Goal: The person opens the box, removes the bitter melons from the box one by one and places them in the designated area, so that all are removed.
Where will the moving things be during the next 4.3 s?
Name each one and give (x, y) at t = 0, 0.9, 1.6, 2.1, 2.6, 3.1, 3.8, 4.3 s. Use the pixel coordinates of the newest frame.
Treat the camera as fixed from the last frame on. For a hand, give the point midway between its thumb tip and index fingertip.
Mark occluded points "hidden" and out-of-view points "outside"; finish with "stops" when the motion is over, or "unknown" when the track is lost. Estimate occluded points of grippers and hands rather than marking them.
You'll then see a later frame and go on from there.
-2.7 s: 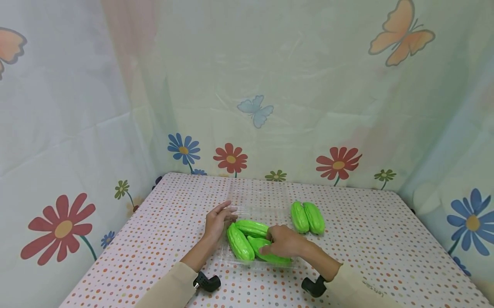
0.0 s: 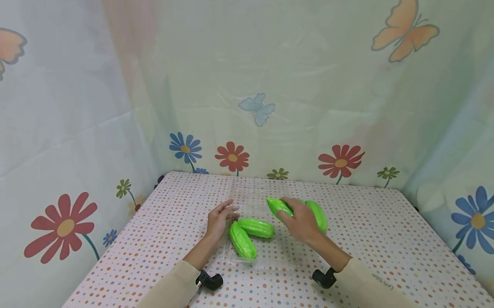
green bitter melon: (286, 211) (307, 198) (327, 197) (329, 202) (330, 208) (330, 213) (329, 216) (331, 217)
right hand: (289, 204) (317, 191) (341, 190) (342, 194) (342, 202) (342, 204) (342, 204) (343, 198)

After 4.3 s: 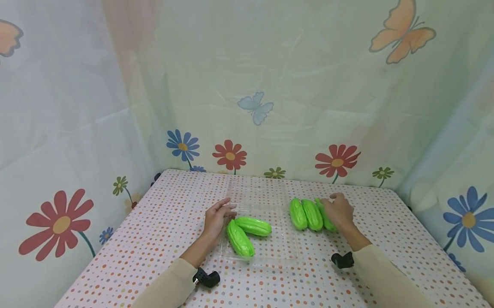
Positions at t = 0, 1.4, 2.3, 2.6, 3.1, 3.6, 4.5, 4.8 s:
right hand: (339, 197) (293, 193) (274, 208) (268, 213) (262, 219) (260, 226) (257, 228) (255, 226)

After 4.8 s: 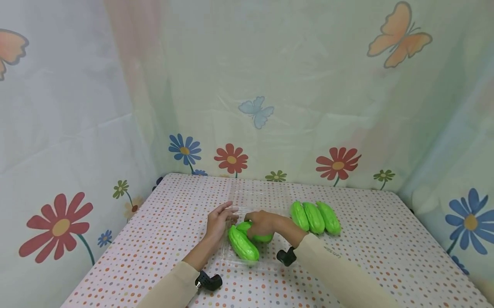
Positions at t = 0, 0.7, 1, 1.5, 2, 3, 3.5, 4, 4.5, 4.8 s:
green bitter melon: (255, 233) (253, 221) (254, 217) (258, 212) (268, 204) (303, 193) (317, 192) (329, 194) (337, 197) (340, 201)
right hand: (257, 229) (257, 220) (259, 217) (264, 212) (275, 203) (310, 188) (325, 188) (339, 189) (348, 194) (350, 196)

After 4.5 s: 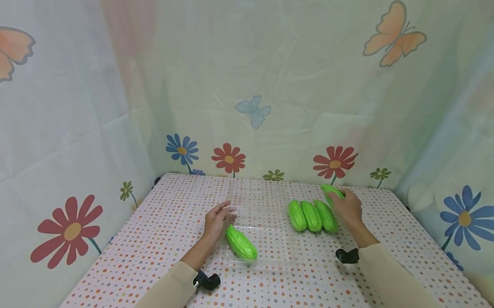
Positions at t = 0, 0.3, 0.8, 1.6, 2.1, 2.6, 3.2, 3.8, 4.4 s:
green bitter melon: (333, 196) (337, 199) (338, 205) (340, 212) (339, 216) stops
right hand: (345, 192) (347, 195) (351, 199) (352, 204) (349, 207) (351, 199) (322, 189) (290, 197) (267, 215)

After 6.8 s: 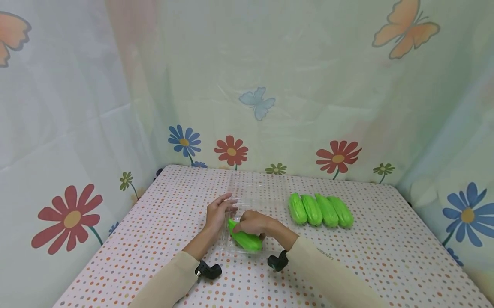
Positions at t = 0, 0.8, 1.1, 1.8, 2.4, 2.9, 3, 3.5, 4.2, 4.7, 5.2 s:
green bitter melon: (245, 238) (251, 226) (252, 221) (265, 207) (281, 201) (300, 191) (304, 190) (325, 189) (346, 190) (356, 193) (356, 200)
right hand: (246, 231) (251, 221) (253, 215) (267, 205) (285, 195) (305, 185) (309, 185) (330, 182) (352, 183) (364, 188) (365, 194)

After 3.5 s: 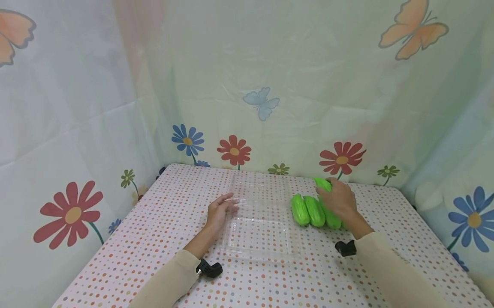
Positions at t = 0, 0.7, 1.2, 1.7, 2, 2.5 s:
green bitter melon: (328, 190) (349, 191) (359, 195) (360, 202) (359, 205) (356, 209)
right hand: (333, 183) (355, 185) (368, 190) (369, 196) (368, 199) (368, 201)

